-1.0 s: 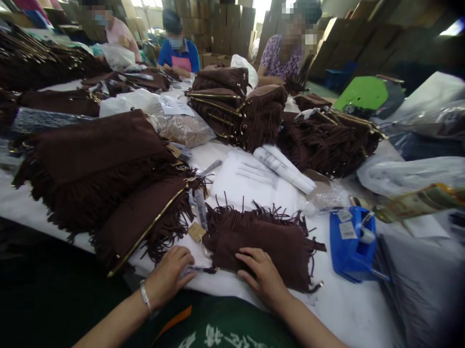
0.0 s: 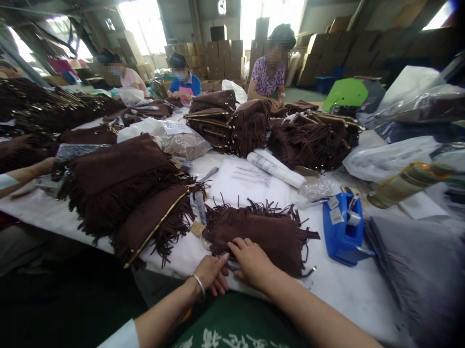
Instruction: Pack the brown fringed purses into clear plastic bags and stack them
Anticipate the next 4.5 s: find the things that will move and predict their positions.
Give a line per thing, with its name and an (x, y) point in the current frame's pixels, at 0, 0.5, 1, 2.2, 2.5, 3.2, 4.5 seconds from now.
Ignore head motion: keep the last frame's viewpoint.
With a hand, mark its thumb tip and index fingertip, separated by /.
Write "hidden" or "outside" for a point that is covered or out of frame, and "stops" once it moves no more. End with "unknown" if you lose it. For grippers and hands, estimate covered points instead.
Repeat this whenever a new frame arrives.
brown fringed purse: (258, 240) (254, 238) (256, 230) (251, 234) (254, 234) (262, 231) (259, 230)
left hand: (232, 253)/(229, 277) (191, 230)/(198, 225) (202, 232)/(201, 237) (183, 241)/(183, 245) (188, 246)/(186, 250) (244, 237)/(255, 229) (214, 225)/(221, 229)
right hand: (236, 271)/(227, 244) (242, 258)/(229, 243) (246, 247)/(231, 235) (208, 287)/(203, 286) (226, 282)/(223, 283) (246, 283)/(238, 278) (234, 248)/(223, 235)

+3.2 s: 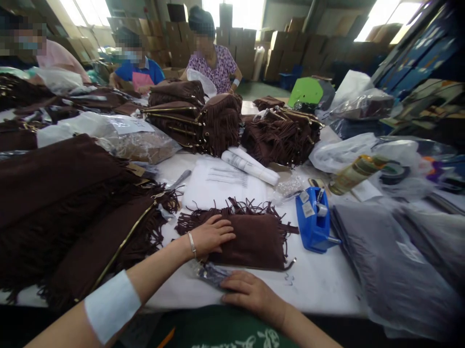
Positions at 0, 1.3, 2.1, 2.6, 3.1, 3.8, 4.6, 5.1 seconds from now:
brown fringed purse: (243, 240) (241, 238) (242, 238) (247, 238) (244, 244) (237, 245) (228, 231) (230, 238)
left hand: (225, 250)/(236, 239) (190, 243)/(200, 244) (233, 255)/(241, 242) (255, 255)/(275, 243) (254, 269)/(272, 258) (198, 217)/(200, 222) (221, 202)/(229, 208) (221, 259)/(230, 249)
right hand: (232, 305)/(223, 302) (215, 263)/(202, 251) (262, 277)/(249, 273) (287, 263)/(275, 257) (281, 234)/(272, 222) (275, 211)/(266, 226) (244, 189)/(238, 209) (258, 240)/(243, 246)

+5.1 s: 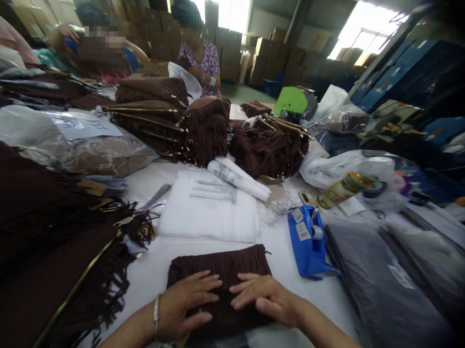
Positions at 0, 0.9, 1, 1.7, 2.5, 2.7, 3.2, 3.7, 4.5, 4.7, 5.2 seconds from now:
brown fringed purse: (220, 288) (218, 290) (218, 289) (215, 293) (213, 294) (215, 298) (186, 284) (198, 287) (222, 293) stops
clear plastic bag with printed text: (211, 205) (211, 205) (211, 205) (211, 205) (211, 205) (211, 205) (218, 218) (208, 202) (213, 203) (214, 208) (216, 209)
left hand: (208, 320)/(221, 301) (213, 240)/(219, 229) (216, 238)/(218, 230) (171, 247)/(175, 246) (189, 295)/(202, 282) (194, 323)/(209, 309) (198, 244)/(199, 247) (205, 234)/(200, 232) (209, 214)/(205, 216) (201, 209)/(202, 211) (167, 222)/(172, 215)
right hand: (260, 300)/(238, 304) (222, 319)/(209, 287) (221, 319)/(209, 287) (196, 267)/(180, 265) (210, 267)/(197, 258) (187, 276)/(174, 265) (171, 302)/(164, 294) (125, 261)/(109, 243) (227, 210)/(221, 209) (234, 212)/(229, 211) (265, 216)/(259, 211)

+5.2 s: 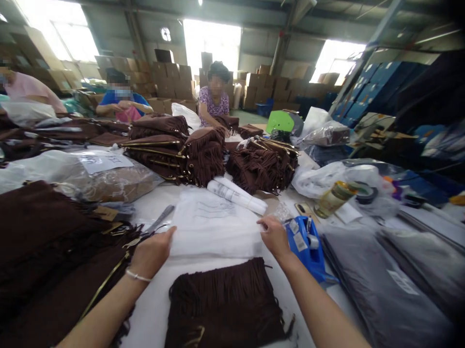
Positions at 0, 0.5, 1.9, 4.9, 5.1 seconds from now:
brown fringed purse: (224, 307) (224, 307) outside (226, 281) (226, 281)
clear plastic bag with printed text: (217, 227) (214, 229) (226, 330) (222, 293) (222, 293)
small translucent packet: hidden hidden hidden (291, 222) (266, 258)
small translucent packet: hidden hidden hidden (293, 222) (268, 260)
left hand: (172, 242)/(176, 235) (196, 258)/(196, 252) outside unknown
right hand: (261, 230)/(255, 225) (263, 248)/(254, 248) outside (303, 215)/(305, 222) (271, 247)/(273, 257)

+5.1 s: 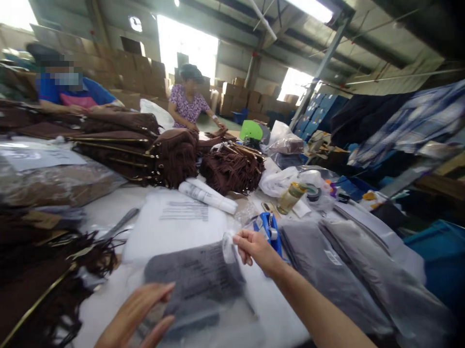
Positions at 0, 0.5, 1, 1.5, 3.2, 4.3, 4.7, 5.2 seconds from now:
brown fringed purse: (195, 285) (195, 285) (195, 285) (195, 285) (196, 298) (191, 284) (179, 302) (181, 297)
clear plastic bag with printed text: (193, 295) (193, 295) (193, 295) (193, 295) (191, 311) (189, 299) (175, 313) (175, 312)
small translucent packet: (230, 247) (204, 263) (205, 264) (217, 246) (206, 275) (186, 293) (176, 303) (178, 296)
small translucent packet: (231, 249) (211, 278) (209, 272) (248, 203) stops
left hand: (175, 309)/(177, 280) (204, 271)/(204, 282) (195, 262)/(191, 278) (209, 237)/(206, 244) outside/(175, 346) outside outside (186, 319)/(177, 328)
right hand: (234, 237)/(237, 247) (225, 257)/(217, 255) (216, 250)/(214, 267) (252, 194)/(252, 195) (189, 319)/(192, 290) (251, 339)/(235, 322) (230, 310)/(230, 319) (235, 294)/(240, 310)

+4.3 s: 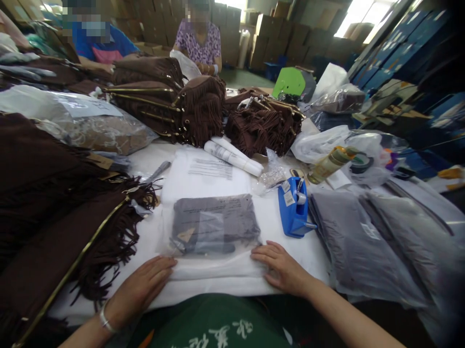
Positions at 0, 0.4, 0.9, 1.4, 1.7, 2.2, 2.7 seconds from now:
brown fringed purse: (214, 225) (205, 237) (206, 234) (198, 232) (198, 233) (204, 234) (206, 234)
clear plastic bag with printed text: (213, 237) (202, 243) (201, 243) (195, 236) (194, 237) (200, 242) (202, 243)
small translucent packet: (211, 230) (202, 235) (204, 231) (203, 230) (203, 231) (203, 230) (199, 230)
strip of clear tape: hidden hidden hidden (310, 218) (311, 225) (310, 232) (210, 231)
left hand: (164, 281)/(175, 272) (151, 259)/(156, 255) (211, 247)/(204, 251) (209, 251)/(205, 247) (209, 251)/(204, 247) (210, 247)/(203, 250) (206, 245)/(201, 252)
right hand: (265, 272)/(252, 258) (249, 249)/(248, 256) (254, 239)/(257, 251) (320, 219)/(309, 219) (323, 231)/(314, 230) (317, 236)/(334, 227) (219, 255)/(207, 227)

